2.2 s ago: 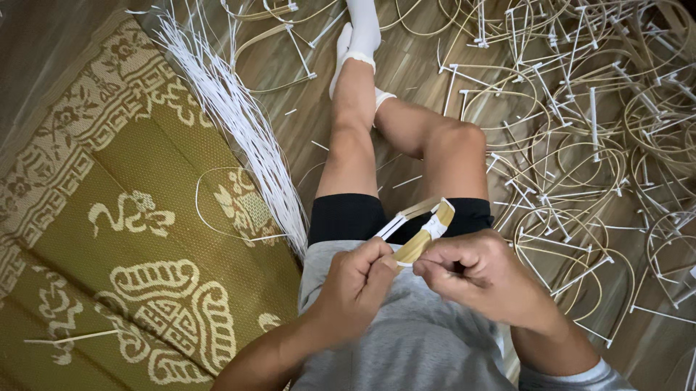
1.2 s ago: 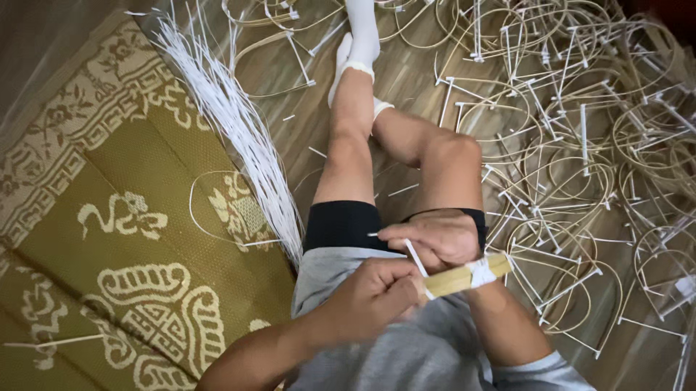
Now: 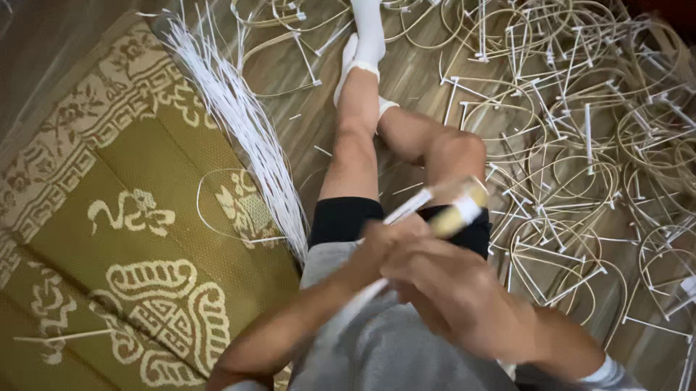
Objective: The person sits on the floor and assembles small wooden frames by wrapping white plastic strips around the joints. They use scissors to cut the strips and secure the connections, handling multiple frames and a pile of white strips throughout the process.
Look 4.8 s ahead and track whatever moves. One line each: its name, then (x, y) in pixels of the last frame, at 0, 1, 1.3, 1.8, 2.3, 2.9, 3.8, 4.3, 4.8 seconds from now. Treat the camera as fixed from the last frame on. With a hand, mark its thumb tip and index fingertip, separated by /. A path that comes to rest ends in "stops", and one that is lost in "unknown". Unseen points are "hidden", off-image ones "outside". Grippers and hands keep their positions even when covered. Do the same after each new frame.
curved wooden frame with white bindings: (444, 217) (427, 212) (415, 195) (407, 187) (397, 188) (409, 197) (365, 177) (409, 215) (426, 243)
white plastic strip: (364, 299) (347, 302) (405, 231) (405, 232) (388, 230) (377, 212) (376, 215) (397, 252) (396, 241)
left hand: (425, 250)/(427, 243) (397, 229)/(393, 242) (389, 216)/(385, 227) (377, 215)/(374, 225) (359, 218)/(359, 227) (387, 231)/(386, 242) (331, 187)/(333, 204) (382, 242)/(376, 249) (402, 262)/(400, 272)
right hand: (406, 294)/(397, 275) (421, 291)/(409, 277) (415, 289)/(411, 277) (423, 267)/(422, 227) (405, 241)/(397, 243) (408, 241)/(406, 219) (411, 245)/(404, 236) (394, 261)/(398, 253) (386, 220)/(381, 224)

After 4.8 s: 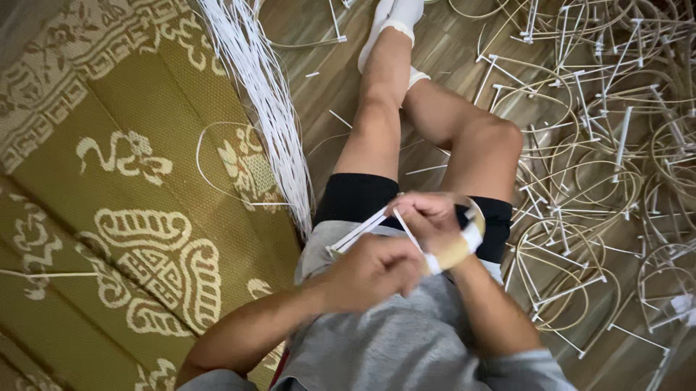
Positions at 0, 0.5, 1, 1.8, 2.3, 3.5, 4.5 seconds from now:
curved wooden frame with white bindings: (444, 241) (429, 214) (398, 163) (442, 199) (480, 275) (408, 188) (411, 198)
white plastic strip: (408, 231) (392, 213) (431, 237) (453, 283) (432, 263) (408, 233) (393, 215)
left hand: (416, 259)/(410, 268) (411, 238)/(409, 245) (393, 202)/(395, 202) (417, 224)/(408, 238) (444, 295)/(435, 311) (375, 194)/(379, 219) (394, 224)/(383, 214)
right hand: (400, 208)/(394, 211) (411, 232)/(405, 199) (441, 278)/(424, 258) (428, 253)/(431, 243) (414, 227)/(427, 222) (436, 287)/(429, 271) (392, 211)/(384, 213)

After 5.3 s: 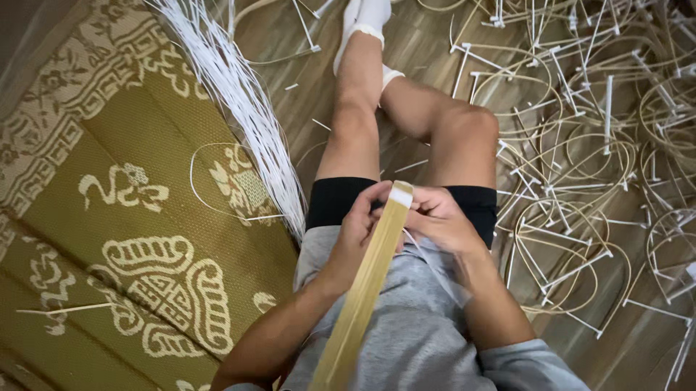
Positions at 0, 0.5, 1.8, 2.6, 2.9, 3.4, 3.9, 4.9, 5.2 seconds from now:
curved wooden frame with white bindings: (372, 272) (345, 276) (326, 283) (323, 285) (332, 290) (335, 287) (345, 289) (355, 287) (364, 290)
white plastic strip: (413, 241) (392, 209) (394, 217) (396, 218) (399, 221) (398, 210) (399, 217) (378, 213) (395, 218)
left hand: (394, 229)/(392, 194) (380, 236)/(371, 194) (391, 246)/(396, 232) (395, 237)/(398, 226) (389, 236)/(393, 225) (405, 214)/(395, 206) (414, 222)/(398, 208) (402, 216)/(382, 194) (390, 257)/(394, 243)
right hand: (402, 215)/(389, 199) (408, 223)/(394, 213) (416, 230)/(406, 217) (412, 227)/(403, 218) (409, 232)/(402, 223) (411, 231)/(400, 218) (407, 232)/(396, 222) (396, 231)/(384, 215) (399, 233)/(390, 211)

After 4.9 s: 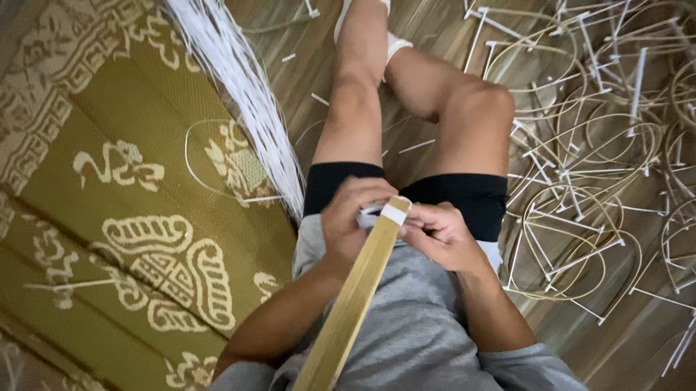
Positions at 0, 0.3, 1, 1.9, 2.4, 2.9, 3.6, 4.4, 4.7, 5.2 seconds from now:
curved wooden frame with white bindings: (356, 293) (366, 293) (363, 283) (200, 94) (243, 127) (371, 205) (391, 282) (403, 258) (397, 249) (392, 264)
white plastic strip: (383, 214) (401, 219) (387, 220) (192, 121) (256, 130) (380, 236) (424, 330) (423, 262) (415, 248) (412, 249)
black scissors: hidden hidden hidden hidden (531, 243) (424, 246) (457, 319) (522, 278) (499, 244) hidden
left hand: (408, 222)/(387, 197) (394, 263)/(399, 249) (308, 178)/(299, 153) (210, 166)/(219, 165) (237, 187)/(249, 194) (357, 257)/(365, 223) (401, 343)/(422, 316) (366, 302)/(377, 309) (369, 293)/(388, 274) (370, 282)/(396, 286)
right hand: (402, 231)/(390, 213) (405, 234)/(396, 209) (404, 229)/(394, 207) (465, 277)/(470, 277) (515, 245)/(520, 251) (393, 258)/(411, 242) (457, 347)/(468, 326) (489, 279)/(512, 279) (482, 255)/(495, 254) (471, 265)/(478, 262)

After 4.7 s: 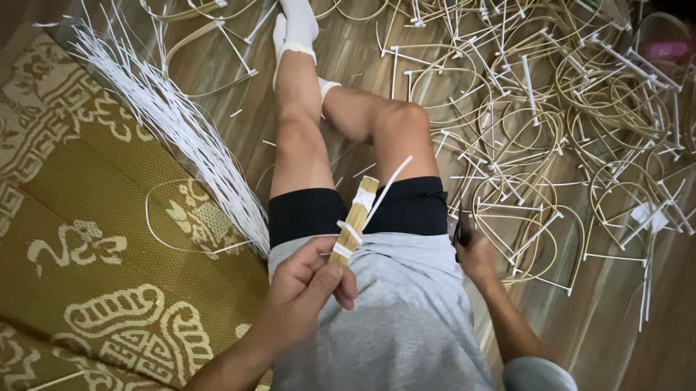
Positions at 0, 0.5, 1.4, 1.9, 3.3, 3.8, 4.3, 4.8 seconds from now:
curved wooden frame with white bindings: (353, 223) (353, 237) (361, 224) (353, 212) (359, 225) (364, 227) stops
white plastic strip: (368, 217) (366, 220) (368, 305) (414, 284) (363, 266) stops
left hand: (337, 265)/(352, 247) (336, 256)/(362, 257) (341, 259)/(349, 256) (338, 251)/(348, 263) (352, 264)/(353, 277) (347, 261)/(350, 273) (353, 265)/(355, 276) (357, 268)/(354, 278)
right hand: (451, 236)/(462, 233) (449, 253)/(455, 249) (412, 318)/(399, 292) (436, 288)/(422, 275) (375, 261)/(370, 262) (387, 256)/(384, 259) stops

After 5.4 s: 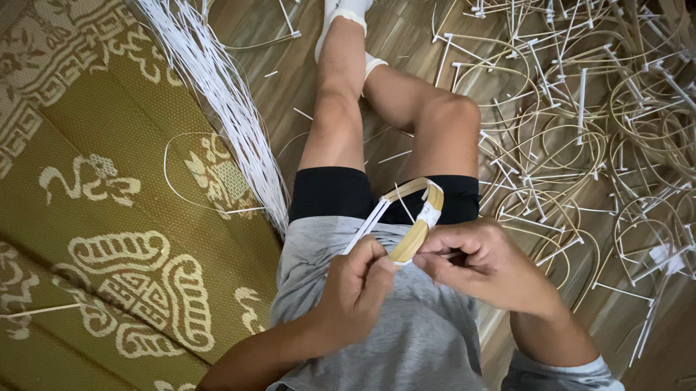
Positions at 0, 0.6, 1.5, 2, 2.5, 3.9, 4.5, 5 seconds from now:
curved wooden frame with white bindings: (409, 228) (410, 225) (440, 209) (430, 198) (419, 182) (400, 170) (478, 260) (412, 188)
white plastic strip: (403, 263) (401, 259) (383, 214) (415, 301) (416, 257) (402, 219) (416, 232) (393, 208)
left hand: (389, 263)/(384, 277) (380, 260)/(384, 276) (390, 238)/(399, 254) (424, 244)/(434, 239) (386, 209)/(387, 226) (367, 203)/(365, 217) (426, 268)/(431, 284) (406, 234)/(411, 239)
right hand: (424, 264)/(416, 260) (428, 262)/(420, 256) (387, 210)/(380, 191) (409, 273)/(391, 250) (425, 255)/(414, 236) (488, 323)/(470, 272) (406, 195)/(400, 195) (408, 229)/(405, 206)

